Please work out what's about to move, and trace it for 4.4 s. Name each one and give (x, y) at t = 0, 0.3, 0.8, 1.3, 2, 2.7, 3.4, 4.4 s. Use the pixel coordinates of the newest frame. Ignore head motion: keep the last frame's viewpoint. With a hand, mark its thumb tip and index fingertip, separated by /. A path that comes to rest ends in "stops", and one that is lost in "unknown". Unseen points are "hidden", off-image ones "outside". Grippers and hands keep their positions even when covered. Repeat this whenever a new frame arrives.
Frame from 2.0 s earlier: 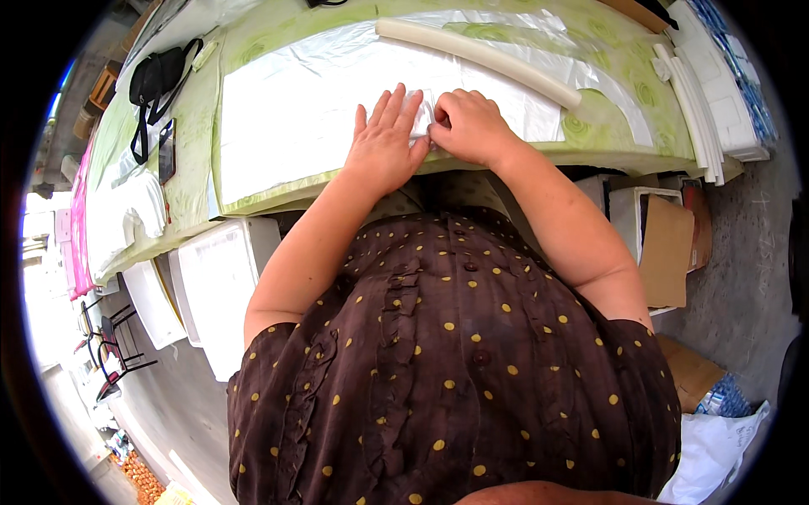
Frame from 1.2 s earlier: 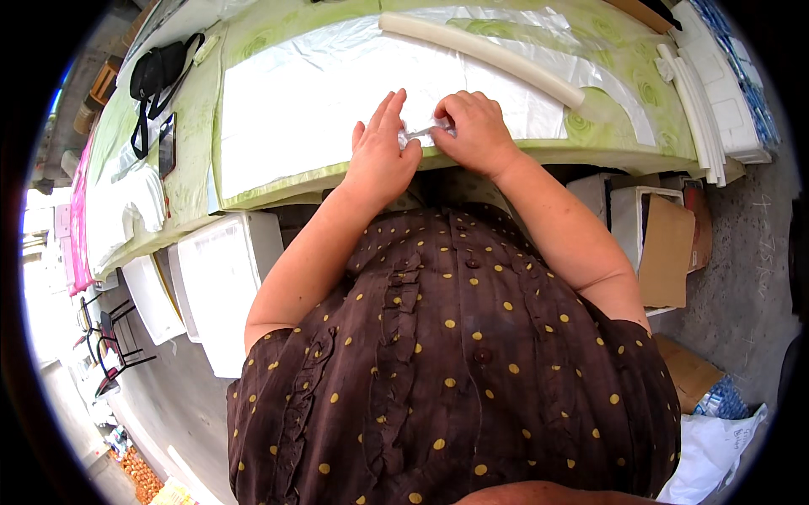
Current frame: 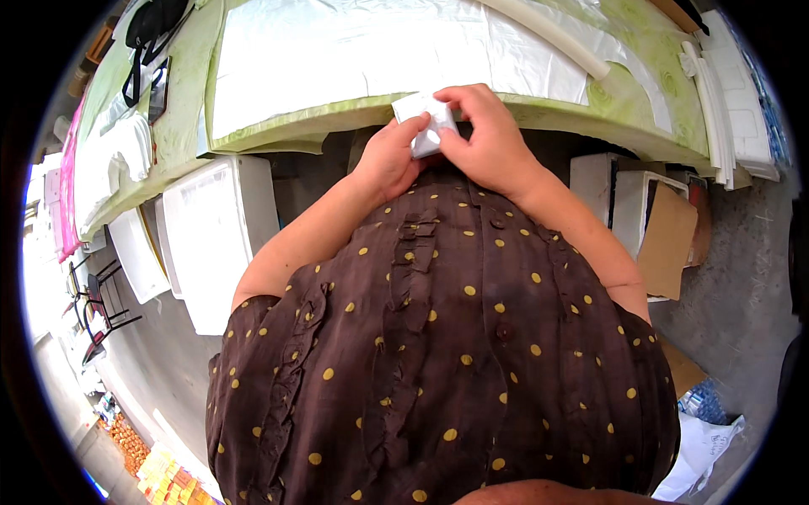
small folded white plastic bag: (423, 121) (423, 129) (411, 124) (198, 209) (214, 204) hidden hidden hidden
cream-white tube: (546, 25) (546, 25) (546, 25) (546, 25) (546, 25) (509, 11) (499, 39) (450, 53)
left hand: (420, 113)/(435, 109) (406, 116)/(411, 109) (390, 131)/(392, 119) (189, 210)/(189, 200) (213, 202)/(211, 190) (171, 168)/(166, 148) (90, 369)/(93, 343) (549, 87)/(548, 67)
right hand: (443, 128)/(440, 98) (430, 110)/(434, 91) (426, 109)/(426, 89) (427, 125)/(420, 109) (431, 126)/(425, 113) (589, 76)/(591, 47) (530, 117)/(537, 85) (499, 124)/(498, 98)

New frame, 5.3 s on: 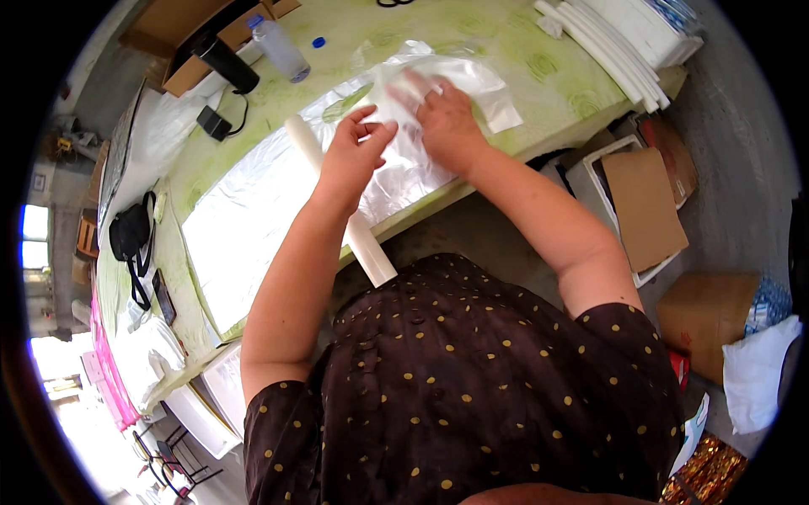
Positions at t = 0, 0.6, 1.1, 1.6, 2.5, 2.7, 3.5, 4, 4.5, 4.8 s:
cream-white tube: (346, 208) (346, 208) (346, 208) (324, 209) (300, 230) (290, 235) (231, 277) (211, 277) (206, 274) (260, 236)
thin white plastic bag: (373, 158) (318, 195) (292, 207) (278, 211) (269, 224) (260, 232) (237, 248) (213, 258) (203, 252) (260, 205)
left hand: (387, 122)/(379, 113) (237, 220)/(226, 211) (319, 212)/(298, 181) (305, 214)/(293, 178) (311, 245)/(300, 223) (291, 263)/(276, 248) (220, 289)/(216, 286) (230, 279)/(198, 275) (196, 274)/(205, 251) (237, 238)/(247, 199)
right hand: (414, 124)/(394, 88) (484, 104)/(493, 74) (394, 178)/(385, 150) (349, 267)/(334, 246) (286, 203)/(270, 171) (279, 262)/(265, 238) (368, 270)/(359, 266) (376, 271)/(367, 266) (369, 276)/(357, 270) (347, 306)/(324, 251)

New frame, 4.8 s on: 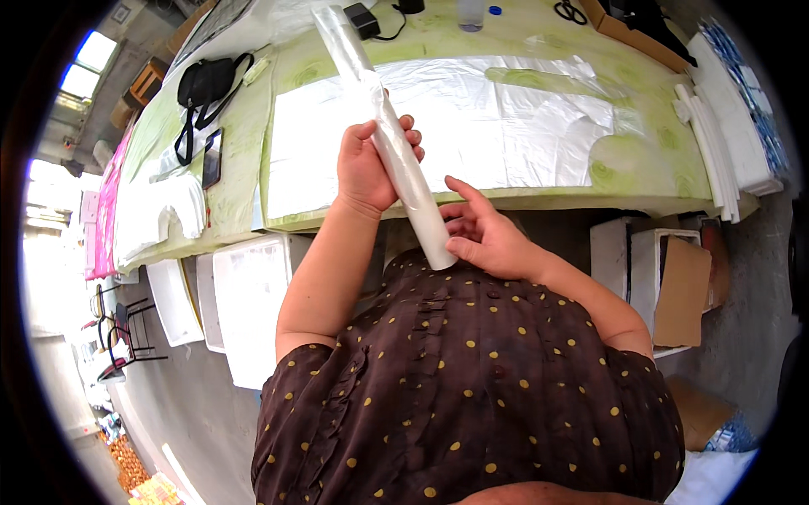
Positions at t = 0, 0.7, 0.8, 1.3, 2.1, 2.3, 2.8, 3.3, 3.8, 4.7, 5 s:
cream-white tube: (388, 136) (439, 144) (443, 146) (452, 152) (507, 196) (535, 232) (572, 230) (546, 161) (539, 142) stops
thin white plastic bag: (379, 114) (429, 122) (433, 126) (435, 129) (452, 138) (456, 141) (459, 147) (463, 148) (463, 148) (455, 154) (455, 160)
left hand: (369, 124)/(394, 96) (435, 140)/(427, 100) (443, 141)/(431, 102) (391, 85)/(379, 62) (406, 86)/(403, 89) (411, 84)/(404, 87) (457, 203)/(476, 145) (434, 208)/(400, 165) (440, 205)/(432, 178) (454, 227)/(438, 188) (460, 230)/(449, 193)
right hand: (448, 245)/(446, 184) (464, 235)/(471, 174) (467, 234)/(475, 171) (491, 245)/(484, 187) (559, 301)/(558, 237) (593, 350)/(591, 299) (606, 325)/(607, 284) (583, 243)/(591, 210) (525, 210)/(531, 187) (484, 207)/(480, 210) (482, 211)/(476, 211)

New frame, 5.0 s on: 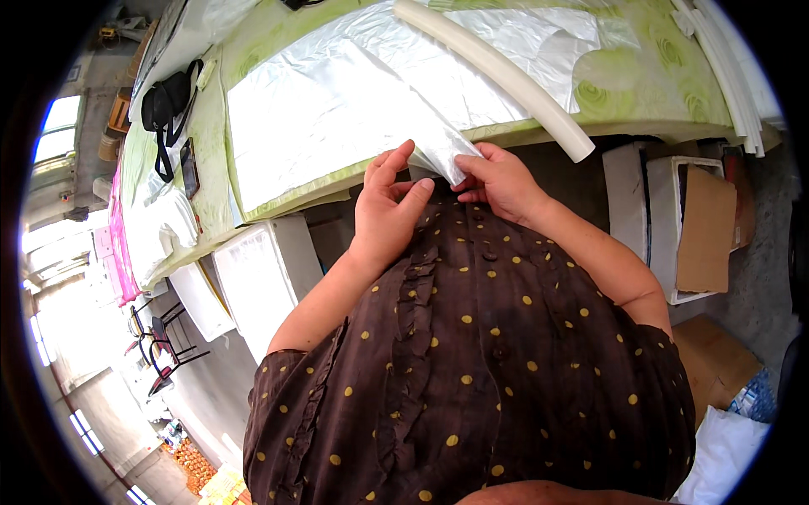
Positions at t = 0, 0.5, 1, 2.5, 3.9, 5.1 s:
left hand: (428, 186)/(411, 146) (398, 146)/(393, 120) (403, 142)/(398, 124) (355, 121)/(349, 102) (405, 144)/(393, 116) (398, 109)/(395, 91)
right hand: (454, 158)/(451, 158) (446, 183)/(458, 159) (441, 135)/(450, 132) (442, 146)/(450, 134) (437, 131)/(445, 122) (443, 127)/(451, 124)

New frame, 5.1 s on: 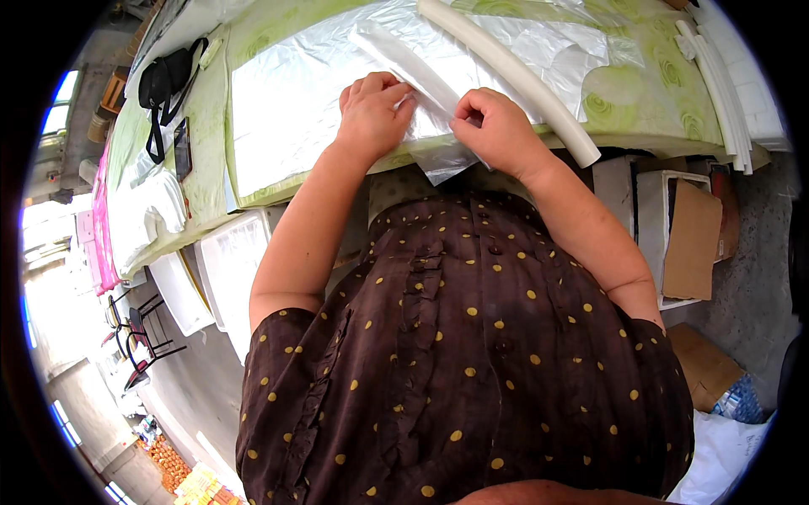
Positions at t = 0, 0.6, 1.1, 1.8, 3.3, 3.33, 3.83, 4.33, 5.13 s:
thin white plastic bag: (422, 98) (421, 99) (420, 107) (418, 108) (405, 106) (404, 106) (423, 118) (435, 109) (440, 114)
left hand: (410, 103)/(408, 86) (400, 110)/(409, 86) (394, 112)/(405, 93) (393, 122)/(391, 94) (343, 79)/(322, 53) (345, 80)/(325, 53) (376, 131)/(393, 96) (385, 101)/(396, 92) (418, 155)/(440, 158)
right hand: (457, 125)/(463, 122) (448, 133)/(452, 129) (454, 196)/(438, 153) (463, 162)/(457, 156) (493, 158)/(499, 153) (493, 157)/(499, 153) (494, 154)/(500, 152) (508, 142)/(514, 143) (511, 165)/(518, 164)

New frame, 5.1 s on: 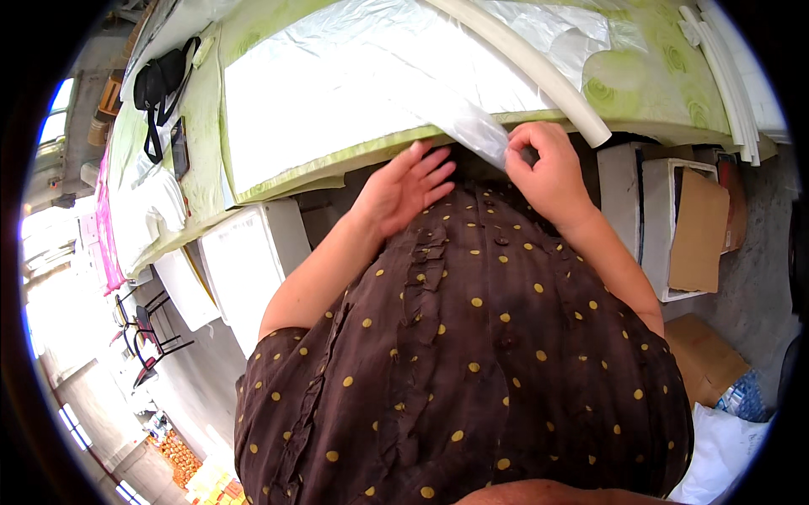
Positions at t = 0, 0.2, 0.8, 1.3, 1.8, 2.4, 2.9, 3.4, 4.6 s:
thin white plastic bag: (436, 101) (446, 119) (415, 117) (371, 88) (383, 82) (402, 90) (419, 106) (418, 101) (439, 124)
left hand: (415, 144)/(439, 147) (445, 127)/(478, 135) (386, 90)/(394, 65) (357, 62)/(346, 38) (309, 57)/(349, 22) (313, 20)/(309, 18) (415, 84)/(390, 44) (415, 62)/(387, 23) (409, 134)/(406, 87)
right hand: (512, 152)/(519, 151) (508, 183)/(515, 178) (512, 179)/(519, 158) (453, 153)/(452, 121) (458, 152)/(455, 145) (456, 161)/(454, 157) (452, 164)/(448, 159) (449, 164)/(447, 162) (445, 116)/(432, 107)

